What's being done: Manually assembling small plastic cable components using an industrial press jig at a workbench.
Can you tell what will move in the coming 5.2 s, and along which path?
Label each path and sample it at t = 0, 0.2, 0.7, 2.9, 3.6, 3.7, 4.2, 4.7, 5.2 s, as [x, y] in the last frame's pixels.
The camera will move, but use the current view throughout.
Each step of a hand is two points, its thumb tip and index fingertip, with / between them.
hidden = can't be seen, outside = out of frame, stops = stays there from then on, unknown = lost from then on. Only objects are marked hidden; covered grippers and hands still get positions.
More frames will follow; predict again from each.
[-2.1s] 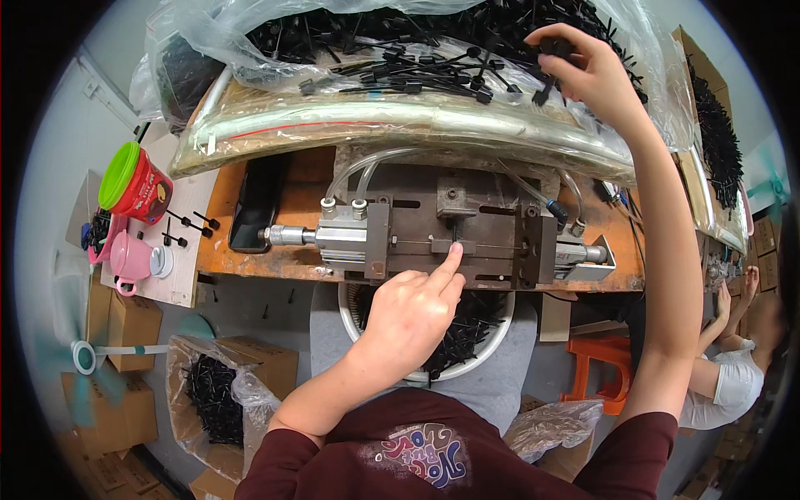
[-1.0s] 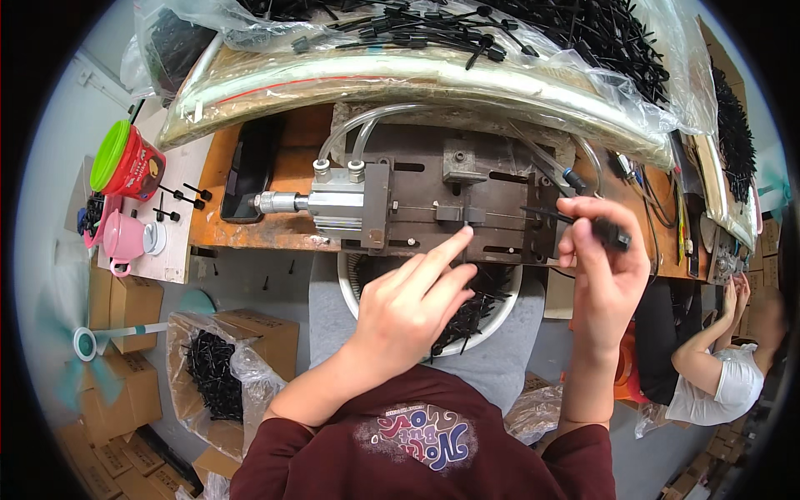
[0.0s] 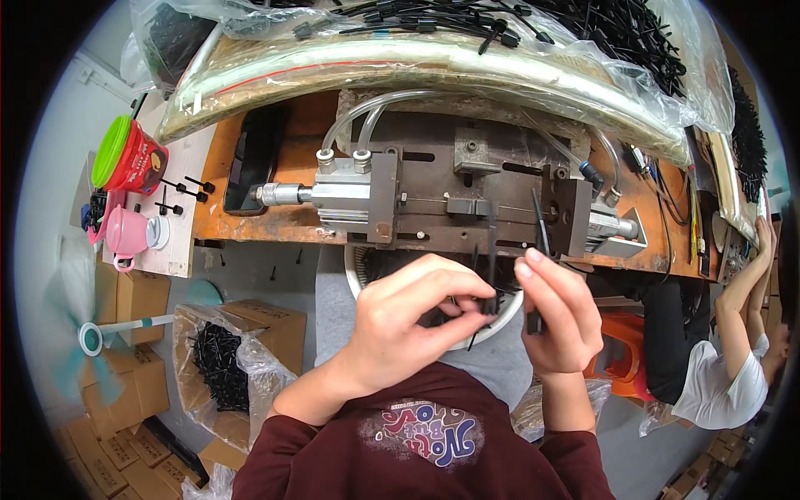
bunch of black plastic stems: [538, 281] [559, 294] [546, 304] hidden hidden hidden hidden hidden hidden
black plastic stem with cap: [490, 269] [470, 226] [473, 201] hidden hidden hidden hidden hidden hidden
left hand: [484, 322]/[486, 288] [461, 284]/[472, 260] [465, 276]/[468, 251] unknown
right hand: [521, 291]/[522, 262] [541, 280]/[545, 258] [535, 284]/[550, 283] [478, 266]/[478, 251] [439, 351]/[442, 330] [453, 394]/[459, 368] unknown

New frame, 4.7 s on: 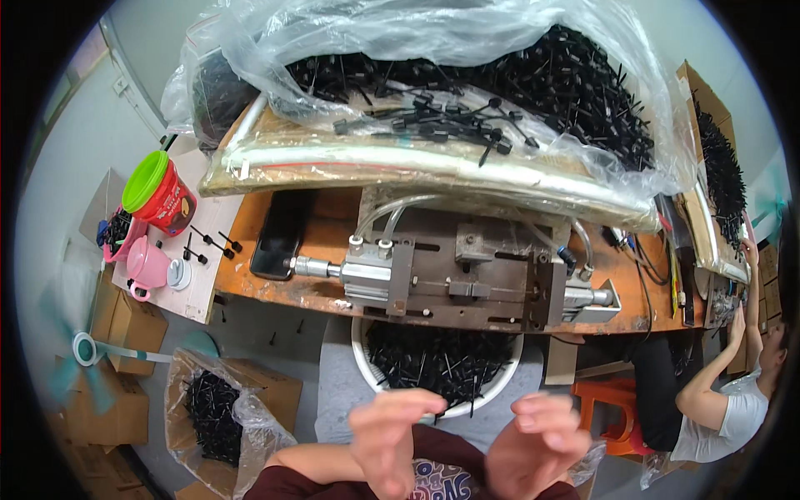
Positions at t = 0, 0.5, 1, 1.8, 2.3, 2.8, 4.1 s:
bunch of black plastic stems: hidden hidden hidden hidden [489, 119] [483, 96] [601, 148]
left hand: [396, 490]/[403, 442] [425, 474]/[434, 452] [418, 389]/[423, 374] [418, 377]/[426, 368] [413, 382]/[424, 368] [417, 392]/[427, 376] [428, 352]/[415, 286]
right hand: [550, 476]/[556, 442] outside [461, 387]/[457, 360] [485, 135]/[464, 94] [490, 140]/[490, 115] [489, 113]/[489, 95] [555, 165]/[548, 148]

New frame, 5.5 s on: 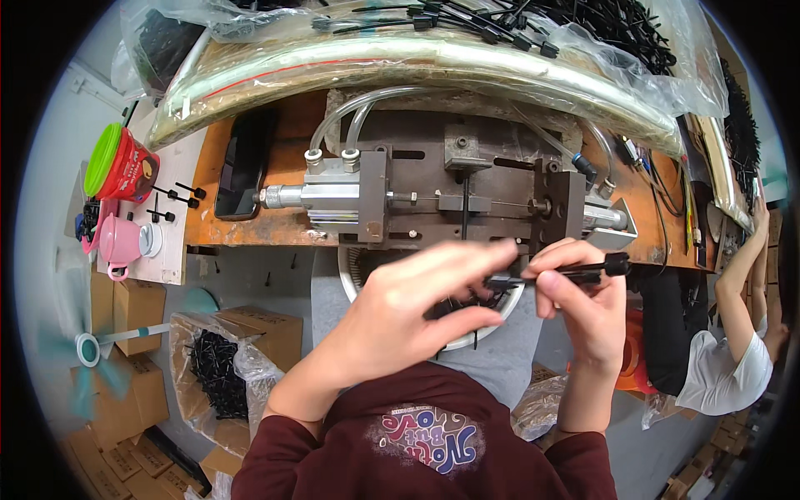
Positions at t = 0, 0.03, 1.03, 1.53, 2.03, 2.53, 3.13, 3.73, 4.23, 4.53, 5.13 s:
bunch of black plastic stems: [575, 270] [582, 271] [543, 313] [560, 282] hidden hidden hidden hidden hidden hidden hidden
bunch of black plastic stems: hidden hidden hidden hidden hidden hidden hidden [467, 8] [466, 16] outside outside
black plastic stem with cap: hidden hidden hidden hidden [521, 248] [468, 199] [461, 214] hidden hidden hidden hidden
left hand: [482, 313]/[501, 267] [488, 330]/[512, 279] [501, 334]/[512, 269] [458, 274]/[465, 255] [458, 270]/[463, 249] [451, 362]/[457, 329] [465, 384]/[463, 356] [455, 395]/[454, 365] [463, 420]/[479, 360] [453, 422]/[470, 361] [458, 187]/[436, 112]
right hand: [546, 274]/[537, 261] [540, 279]/[530, 266] [546, 272]/[548, 231] [535, 262]/[557, 217] [500, 295]/[513, 274] [467, 271]/[468, 250] [492, 131]/[505, 99] [486, 26]/[493, 12] [491, 29]/[490, 13] [489, 8]/outside outside

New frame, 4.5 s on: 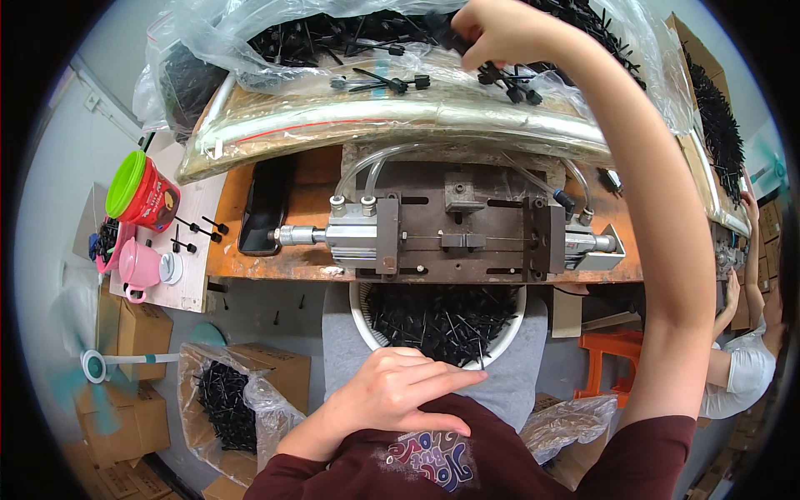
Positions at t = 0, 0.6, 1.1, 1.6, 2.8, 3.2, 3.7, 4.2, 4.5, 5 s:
bunch of black plastic stems: [452, 35] [523, 27] [564, 180] [573, 239] [599, 281] [536, 311] [546, 315] [529, 319] [507, 319] [527, 294]
black plastic stem with cap: hidden hidden [485, 249] [465, 233] hidden hidden hidden hidden hidden hidden
left hand: [462, 432]/[474, 374] [456, 226]/[437, 168] [468, 285]/[473, 241] [464, 298]/[464, 282] [464, 301]/[465, 282] [477, 312]/[477, 285] [463, 313]/[471, 287] [465, 302]/[467, 277] [486, 361]/[496, 315] [469, 333]/[478, 301]
right hand: [477, 66]/[482, 51] [551, 8]/[546, 11] [588, 156]/[569, 152] [601, 216]/[583, 206] [572, 269]/[590, 259] [533, 294]/[537, 279] [524, 282]/[536, 262] [521, 291]/[532, 277] [504, 299]/[505, 277] [530, 282]/[530, 257]

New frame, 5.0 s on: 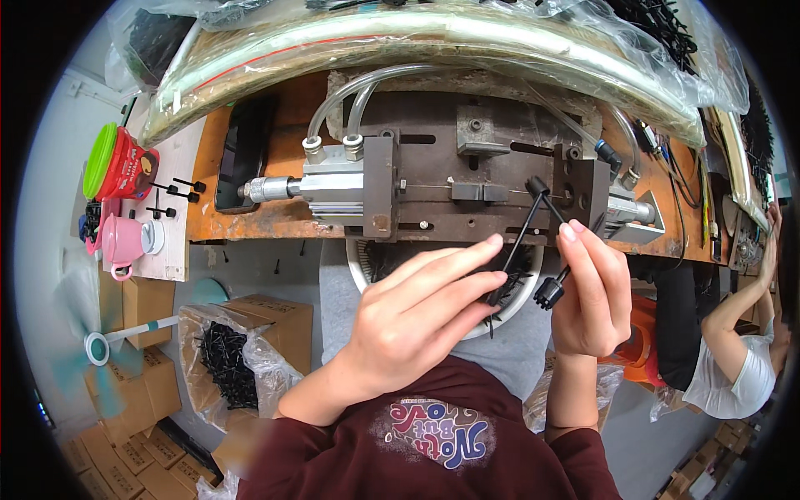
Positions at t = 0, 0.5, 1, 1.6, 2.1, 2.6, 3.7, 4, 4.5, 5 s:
bunch of black plastic stems: [556, 269] [598, 265] [592, 273] hidden hidden hidden hidden hidden hidden hidden
bunch of black plastic stems: hidden hidden hidden hidden hidden hidden outside outside [572, 211] [619, 240]
black plastic stem with cap: [515, 247] [480, 195] [481, 187] hidden hidden hidden hidden hidden hidden hidden
black plastic stem with cap: hidden hidden hidden [623, 271] [524, 238] [481, 183] hidden hidden hidden hidden
left hand: [481, 310]/[495, 274] [471, 272]/[476, 250] [478, 270]/[487, 237] [474, 266]/[479, 244] [476, 261]/[479, 239] [453, 333]/[452, 297] [454, 370]/[451, 351] [457, 373]/[453, 349] [472, 320]/[485, 288] [471, 265]/[479, 246]
right hand: [559, 252]/[565, 223] [584, 260]/[608, 255] [588, 273]/[600, 256] [636, 306]/[622, 215] [507, 294]/[519, 274] [487, 263]/[487, 240] [515, 3]/outside outside [574, 191]/[553, 187] [610, 227]/[608, 215]

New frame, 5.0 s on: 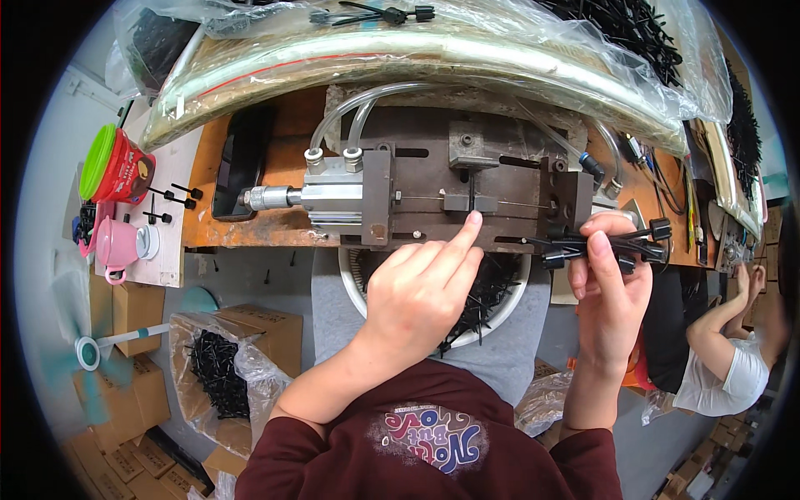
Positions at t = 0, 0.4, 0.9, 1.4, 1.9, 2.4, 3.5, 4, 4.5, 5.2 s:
bunch of black plastic stems: [602, 246] [585, 256] [560, 275] [575, 268] [599, 247] [604, 278] [584, 286] [542, 300] hidden hidden
black plastic stem with cap: [471, 200] [470, 193] [473, 232] hidden hidden hidden hidden hidden hidden hidden
black plastic stem with cap: hidden hidden hidden [450, 371] [430, 374] [489, 307] [483, 317] [463, 358] [484, 318] [447, 347]
black plastic stem with cap: hidden hidden hidden hidden [477, 241] [473, 195] hidden hidden hidden hidden
black plastic stem with cap: hidden hidden hidden hidden hidden hidden [473, 200] [471, 216] hidden hidden
black plastic stem with cap: hidden hidden hidden hidden hidden hidden hidden hidden [561, 273] [493, 230]
left hand: [463, 273]/[470, 254] [457, 272]/[466, 246] [488, 325]/[508, 301] [493, 342]/[516, 296] [463, 317]/[470, 293] [466, 271]/[469, 250] [471, 274]/[470, 254] [502, 325]/[502, 285] [464, 275]/[467, 257] [470, 326]/[462, 289]
right hand: [594, 235]/[593, 224] [580, 247]/[578, 236] [553, 274]/[546, 271] [537, 276]/[537, 269] [591, 247]/[592, 230] [576, 263]/[595, 256] [571, 271]/[608, 252] [526, 281]/[539, 242] [538, 269]/[563, 235] [495, 281]/[497, 257]

